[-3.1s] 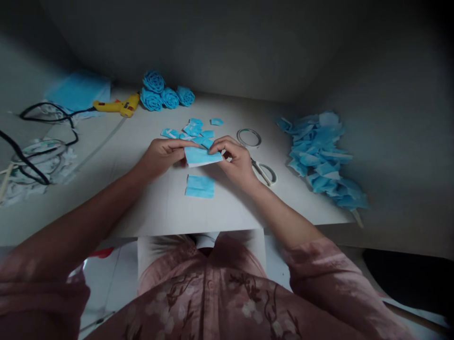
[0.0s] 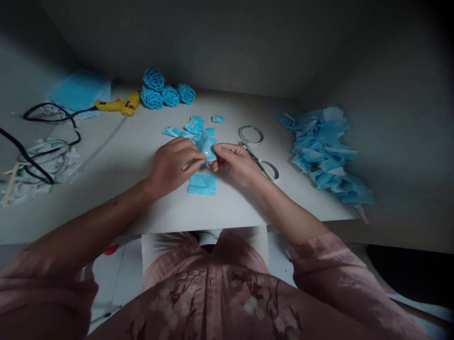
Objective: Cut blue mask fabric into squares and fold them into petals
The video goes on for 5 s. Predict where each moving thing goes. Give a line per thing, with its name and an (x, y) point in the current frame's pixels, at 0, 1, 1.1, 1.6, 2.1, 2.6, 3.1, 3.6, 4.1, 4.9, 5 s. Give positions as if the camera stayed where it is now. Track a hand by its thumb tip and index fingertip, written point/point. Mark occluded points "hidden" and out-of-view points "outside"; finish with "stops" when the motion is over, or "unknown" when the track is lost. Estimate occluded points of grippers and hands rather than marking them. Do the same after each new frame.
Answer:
blue mask fabric square with white backing: (207, 149) (202, 161) (202, 162) (204, 167) (204, 158) (204, 161) (202, 157) (197, 150) (197, 161) (205, 144) (206, 142)
left hand: (205, 158)/(205, 163) (198, 151)/(199, 155) (197, 150)/(198, 154) (193, 147)/(192, 150) (194, 138)/(195, 131) (201, 160)/(201, 128) (193, 139)/(188, 117) (191, 146)/(182, 114) (194, 151)/(188, 116) (202, 159)/(200, 162) (198, 154)/(196, 162)
right hand: (213, 143)/(209, 155) (206, 158)/(207, 161) (207, 159)/(208, 161) (210, 160)/(214, 161) (213, 152)/(215, 154) (217, 139)/(205, 146) (209, 154)/(208, 147) (208, 156)/(205, 153) (204, 163)/(209, 164) (208, 149)/(211, 152) (209, 149)/(212, 152)

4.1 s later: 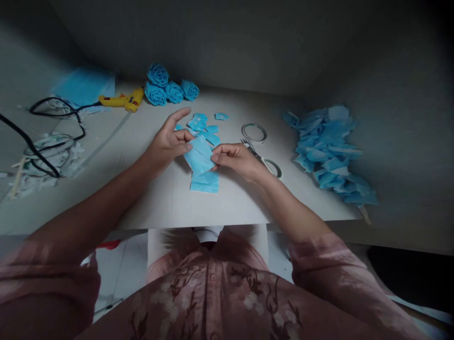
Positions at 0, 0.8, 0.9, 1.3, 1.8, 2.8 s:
blue mask fabric square with white backing: (200, 156) (209, 139) (210, 136) (204, 152) (205, 155) (213, 137)
left hand: (197, 146)/(191, 110) (205, 154)/(202, 157) (201, 148)/(199, 157) (196, 139)/(187, 110) (205, 154)/(200, 116) (189, 128)/(185, 135)
right hand: (207, 158)/(212, 159) (211, 144)/(214, 148) (213, 144)/(215, 148) (210, 154)/(211, 157) (213, 144)/(210, 152) (224, 136)/(228, 141)

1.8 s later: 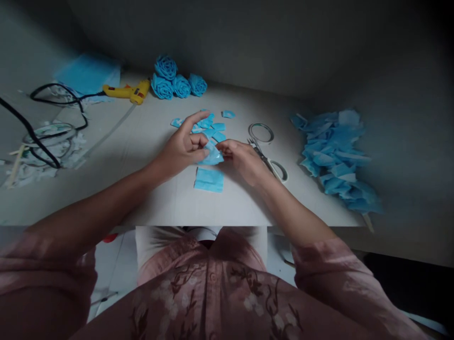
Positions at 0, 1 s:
blue mask fabric square with white backing: (212, 154) (221, 136)
left hand: (212, 153)/(209, 114) (197, 126)/(192, 132)
right hand: (222, 143)/(216, 152) (233, 136)/(237, 142)

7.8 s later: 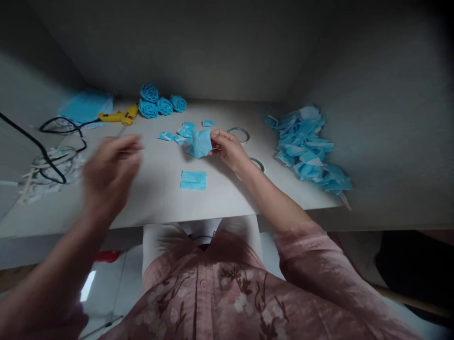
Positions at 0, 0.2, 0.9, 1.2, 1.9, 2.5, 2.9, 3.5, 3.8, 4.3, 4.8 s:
blue mask fabric square with white backing: (201, 144) (201, 145) (194, 144) (199, 136) (194, 143) (199, 150) (193, 143) (192, 142) (194, 142) (193, 140) (190, 144)
left hand: (142, 154)/(143, 139) (188, 131)/(196, 141) (192, 139)/(182, 121) (178, 134)/(181, 133) (195, 148)/(200, 141) (197, 146)/(204, 152) (190, 141)/(200, 144) (193, 142)/(197, 147) (195, 141)/(197, 148) (194, 143)/(193, 143) (186, 142)/(190, 134)
right hand: (208, 133)/(210, 139) (207, 134)/(209, 142) (198, 142)/(202, 143) (204, 135)/(207, 136) (213, 127)/(209, 126) (207, 132)/(207, 124) (201, 147)/(199, 141) (200, 142)/(204, 139) (200, 142)/(201, 132) (200, 143)/(201, 130) (203, 145)/(198, 132)

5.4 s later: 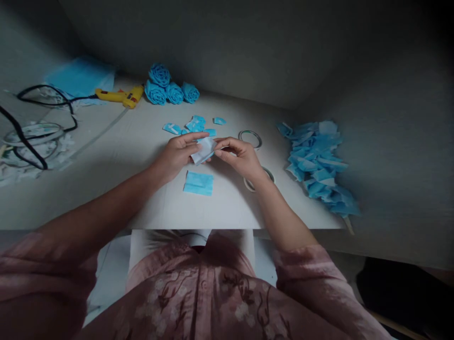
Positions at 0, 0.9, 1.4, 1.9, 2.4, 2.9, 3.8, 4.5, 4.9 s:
blue mask fabric square with white backing: (204, 150) (206, 146) (206, 145) (204, 150) (209, 151) (209, 149) (214, 144) (213, 146) (213, 150)
left hand: (204, 146)/(209, 135) (207, 141)/(209, 130) (209, 154)/(208, 128) (208, 159)/(213, 129) (209, 160)/(212, 128) (209, 159)/(211, 126) (212, 149)/(203, 158) (209, 154)/(201, 159) (206, 146)/(202, 149)
right hand: (213, 152)/(213, 152) (213, 148)/(213, 133) (213, 148)/(212, 132) (209, 154)/(213, 125) (215, 146)/(213, 129) (209, 154)/(207, 134) (207, 156)/(208, 133) (205, 157)/(205, 145) (205, 161)/(205, 134)

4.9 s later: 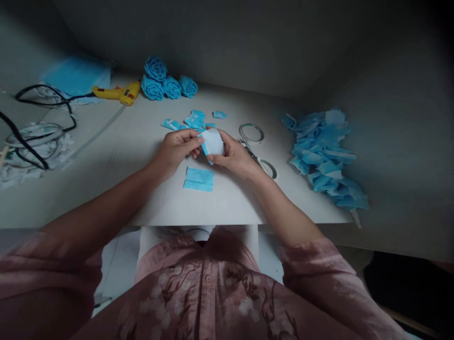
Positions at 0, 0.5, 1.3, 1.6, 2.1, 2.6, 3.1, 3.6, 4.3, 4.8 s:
blue mask fabric square with white backing: (212, 144) (214, 140) (204, 131) (207, 135) (204, 133) (204, 133) (206, 134) (209, 133) (213, 139) (215, 150)
left hand: (206, 141)/(201, 144) (213, 147)/(204, 156) (204, 133)/(196, 141) (206, 138)/(199, 143) (204, 136)/(199, 142) (202, 140)/(196, 131) (206, 142)/(201, 119) (212, 143)/(206, 144) (210, 140)/(207, 147) (211, 149)/(206, 160)
right hand: (205, 156)/(204, 128) (204, 154)/(207, 121) (211, 151)/(203, 125) (209, 148)/(205, 151) (207, 149)/(206, 150) (209, 144)/(210, 145) (213, 139)/(216, 143) (214, 139)/(212, 121) (209, 144)/(210, 125) (209, 143)/(207, 134)

